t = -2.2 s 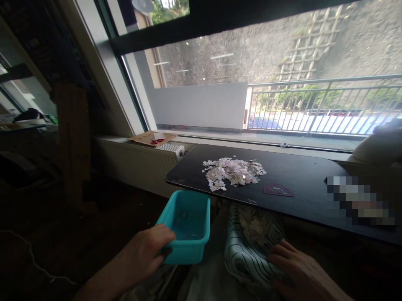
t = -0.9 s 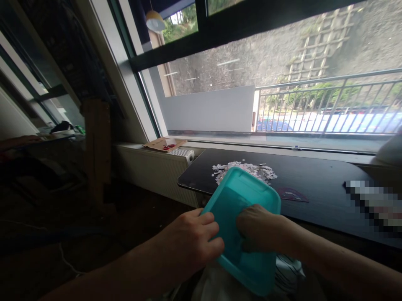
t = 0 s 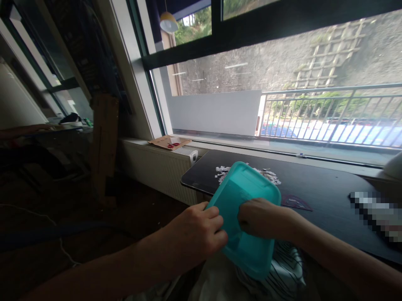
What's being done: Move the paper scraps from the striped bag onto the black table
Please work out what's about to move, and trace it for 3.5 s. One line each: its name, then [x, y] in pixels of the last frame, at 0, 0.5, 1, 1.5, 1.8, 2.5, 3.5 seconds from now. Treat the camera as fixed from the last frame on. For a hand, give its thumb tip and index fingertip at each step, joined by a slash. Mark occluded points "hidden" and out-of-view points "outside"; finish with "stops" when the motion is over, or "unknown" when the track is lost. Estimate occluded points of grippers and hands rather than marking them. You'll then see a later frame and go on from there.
teal plastic tub: [245, 219] [242, 212] [243, 216] [230, 202] [238, 207] [204, 186] [196, 172]
green striped cloth bag: [280, 272] [280, 272] [280, 272] [280, 272] [280, 272] [280, 272] [274, 257]
left hand: [220, 233]/[214, 242] [217, 232]/[214, 241] [217, 234]/[213, 242] [209, 221]/[206, 228] [214, 226]/[211, 233] [191, 198]/[193, 200] [245, 281]/[245, 280]
right hand: [247, 227]/[252, 231] [237, 224]/[237, 232] [241, 209]/[248, 215] [241, 200]/[241, 206] [237, 218]/[238, 220] [254, 197]/[257, 203] [289, 235]/[285, 241]

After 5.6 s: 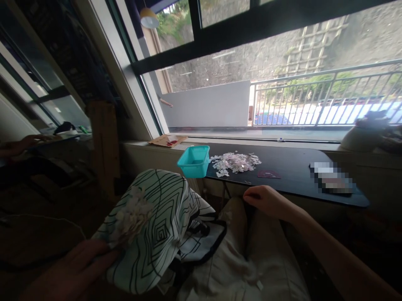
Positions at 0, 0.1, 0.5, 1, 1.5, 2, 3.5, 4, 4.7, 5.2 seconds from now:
green striped cloth bag: hidden hidden [176, 242] [201, 221] [203, 216] [202, 219] [198, 222] [197, 223] [213, 214] [215, 196]
right hand: [247, 197]/[244, 201] [243, 199]/[240, 202] [222, 207]/[226, 209] [221, 223]/[224, 210] [218, 206]/[216, 210] [215, 200]/[216, 196] [211, 212]/[213, 209] [204, 214]/[206, 211] [220, 202]/[215, 206] [264, 240]/[257, 245]

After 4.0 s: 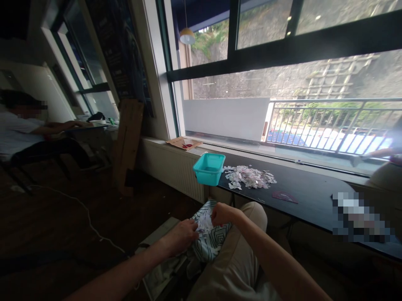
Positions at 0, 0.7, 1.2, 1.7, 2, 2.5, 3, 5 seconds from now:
green striped cloth bag: [209, 232] [230, 228] [226, 211] [230, 218] [239, 208] [269, 252] [263, 240] [265, 237]
left hand: [193, 239]/[195, 242] [210, 229]/[214, 232] [205, 219]/[210, 225] [207, 229]/[210, 234] [222, 217]/[226, 219] [254, 262]/[253, 261] [250, 243]/[253, 246] [256, 224]/[258, 230]
right hand: [212, 224]/[213, 221] [234, 214]/[228, 218] [276, 268]/[267, 272] [271, 298]/outside [285, 242]/[281, 244] [278, 207]/[274, 210] [286, 196]/[288, 187] [289, 198]/[289, 196]

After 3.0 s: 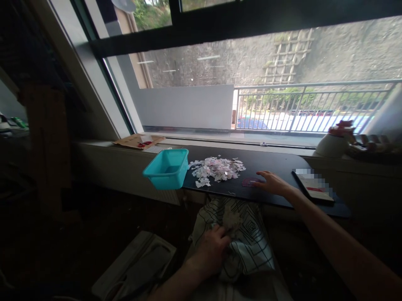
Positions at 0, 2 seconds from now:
left hand: [224, 247]/[228, 249] [228, 223]/[231, 229]
right hand: [255, 184]/[256, 174] [258, 186]/[258, 183]

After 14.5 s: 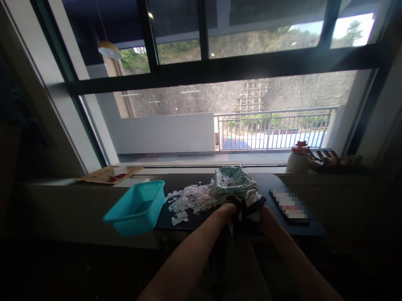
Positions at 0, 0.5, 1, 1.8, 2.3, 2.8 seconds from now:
right hand: [251, 199]/[247, 200] [255, 212]/[250, 206] unknown

